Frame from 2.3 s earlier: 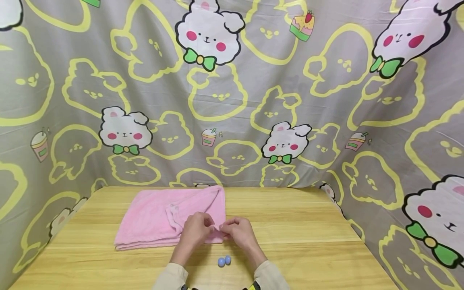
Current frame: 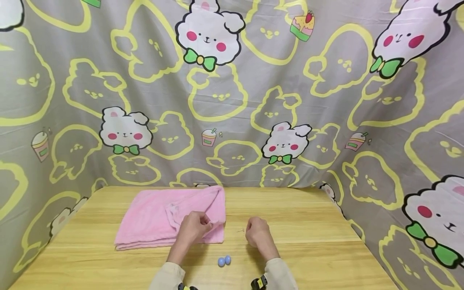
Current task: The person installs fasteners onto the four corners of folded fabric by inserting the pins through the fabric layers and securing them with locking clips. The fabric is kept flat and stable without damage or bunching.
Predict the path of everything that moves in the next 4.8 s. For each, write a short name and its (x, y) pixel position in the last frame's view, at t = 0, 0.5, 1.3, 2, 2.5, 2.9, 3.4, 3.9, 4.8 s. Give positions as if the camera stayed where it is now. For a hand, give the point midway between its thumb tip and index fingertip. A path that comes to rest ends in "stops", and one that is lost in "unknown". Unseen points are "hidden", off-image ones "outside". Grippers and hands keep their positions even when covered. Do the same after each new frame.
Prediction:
small clear fastener pin: (241, 230) (236, 230) (226, 231) (219, 231) (220, 231) hidden hidden hidden hidden
right hand: (249, 236) (245, 240) (227, 235) (221, 238) (220, 237) stops

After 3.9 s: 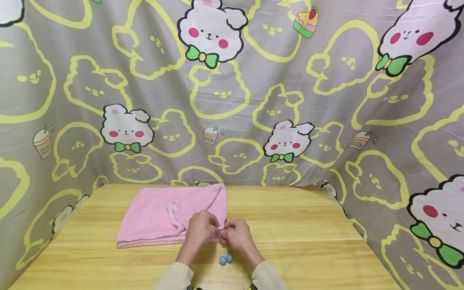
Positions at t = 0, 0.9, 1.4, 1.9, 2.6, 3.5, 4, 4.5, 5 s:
blue fastener cap: (223, 259) (223, 259) (223, 259) (223, 259) (223, 260) (219, 234) (216, 220) (215, 226) (215, 226)
left hand: (216, 232) (217, 229) (218, 230) (217, 232) (220, 260) (219, 253) (217, 224) (214, 224) (215, 228)

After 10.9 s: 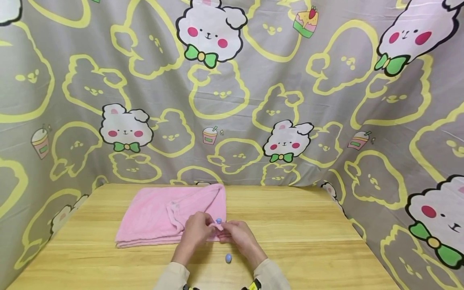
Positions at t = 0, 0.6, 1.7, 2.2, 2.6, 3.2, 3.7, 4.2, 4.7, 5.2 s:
blue fastener cap: (219, 221) (183, 198) (175, 205) hidden hidden hidden hidden hidden hidden hidden
left hand: (212, 230) (181, 206) (173, 213) (171, 215) (172, 217) (182, 212) (217, 236) (215, 238) (214, 230) (214, 228)

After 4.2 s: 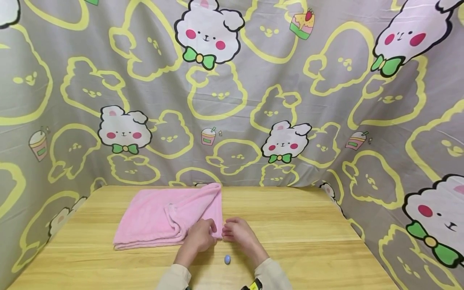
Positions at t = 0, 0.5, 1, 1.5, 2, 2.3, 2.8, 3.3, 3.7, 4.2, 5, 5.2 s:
small clear fastener pin: hidden hidden hidden hidden hidden (236, 229) (234, 231) (224, 230) (216, 232) stops
left hand: (214, 239) (213, 232) (213, 229) stops
right hand: (225, 225) (218, 231) (221, 225) (240, 220) (240, 232) (241, 235) (239, 237) (225, 236) (217, 238) stops

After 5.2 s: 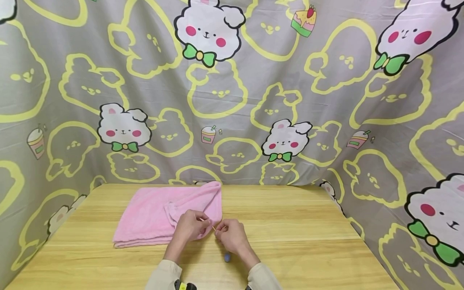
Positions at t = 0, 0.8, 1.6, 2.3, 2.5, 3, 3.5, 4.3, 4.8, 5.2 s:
left hand: (210, 226) (211, 229) (208, 224) (211, 231) (211, 231) (213, 230) (210, 232) (225, 259) (225, 263) (218, 254)

